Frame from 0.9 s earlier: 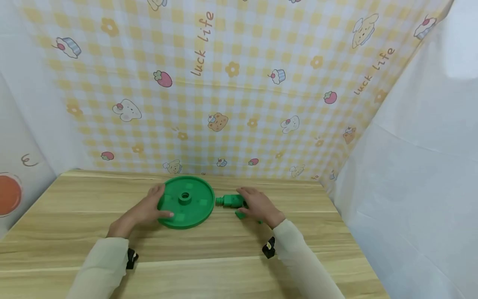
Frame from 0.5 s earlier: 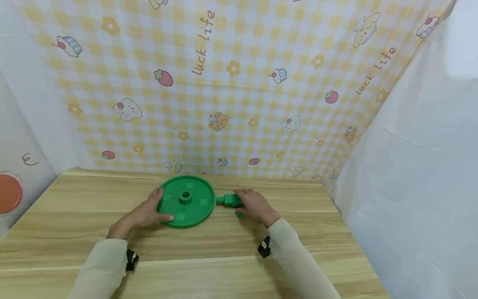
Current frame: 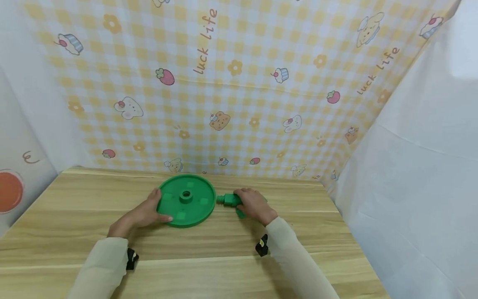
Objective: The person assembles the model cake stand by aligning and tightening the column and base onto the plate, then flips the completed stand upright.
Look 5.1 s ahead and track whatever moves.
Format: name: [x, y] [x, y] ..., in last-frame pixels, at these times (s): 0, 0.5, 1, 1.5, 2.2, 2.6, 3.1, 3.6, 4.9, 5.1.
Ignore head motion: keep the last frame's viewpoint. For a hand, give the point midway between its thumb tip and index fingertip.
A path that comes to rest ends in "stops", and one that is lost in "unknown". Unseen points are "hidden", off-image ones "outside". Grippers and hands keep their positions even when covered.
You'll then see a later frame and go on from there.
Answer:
green round plate: [187, 200] [190, 199] [195, 202] [195, 202] [197, 202] [197, 202] [197, 202] [196, 202] hidden hidden
green threaded column: [231, 199] [229, 188] [212, 189] [207, 188] [200, 188] stops
left hand: [162, 204] [167, 204] [172, 206] stops
right hand: [232, 201] [231, 189] [213, 188] [205, 182] [193, 184] stops

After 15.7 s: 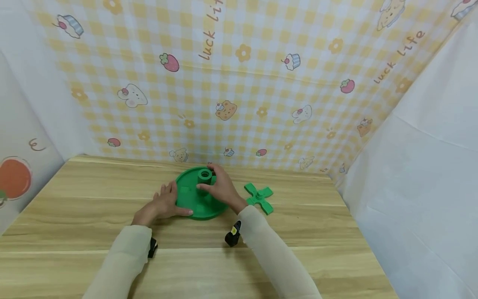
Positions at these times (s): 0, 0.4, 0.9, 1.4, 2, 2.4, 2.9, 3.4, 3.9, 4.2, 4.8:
green cross-shaped base: [258, 197] [258, 197] [258, 197] [258, 197] [258, 197] [258, 197] [258, 197] [258, 197] [259, 197] [256, 193] [256, 180]
right hand: [198, 175] [199, 175] [197, 178] [197, 178] [199, 175] [199, 175] [219, 173] [255, 178] [265, 193] [264, 193] [260, 178]

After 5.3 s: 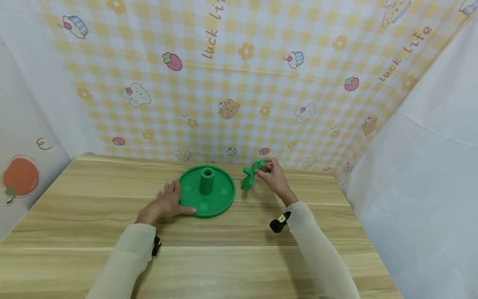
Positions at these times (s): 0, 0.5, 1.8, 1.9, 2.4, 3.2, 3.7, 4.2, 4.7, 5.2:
green cross-shaped base: [252, 174] [237, 172] [212, 169] [211, 169] stops
right hand: [255, 166] [238, 166] [206, 162] [205, 162] [194, 168] [197, 165] [213, 169] [214, 174] [212, 177] [210, 178]

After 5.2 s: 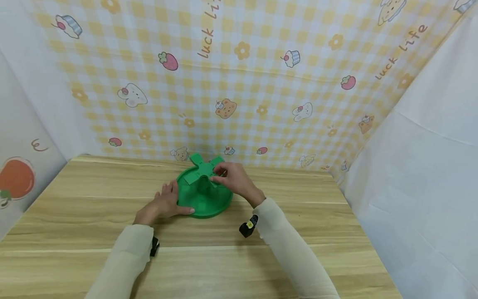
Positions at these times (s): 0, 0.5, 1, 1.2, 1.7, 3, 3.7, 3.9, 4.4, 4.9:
right hand: [207, 178] [216, 163] [215, 169] [213, 174] [209, 177] [212, 169] [209, 177] [209, 175] [215, 161] [216, 167]

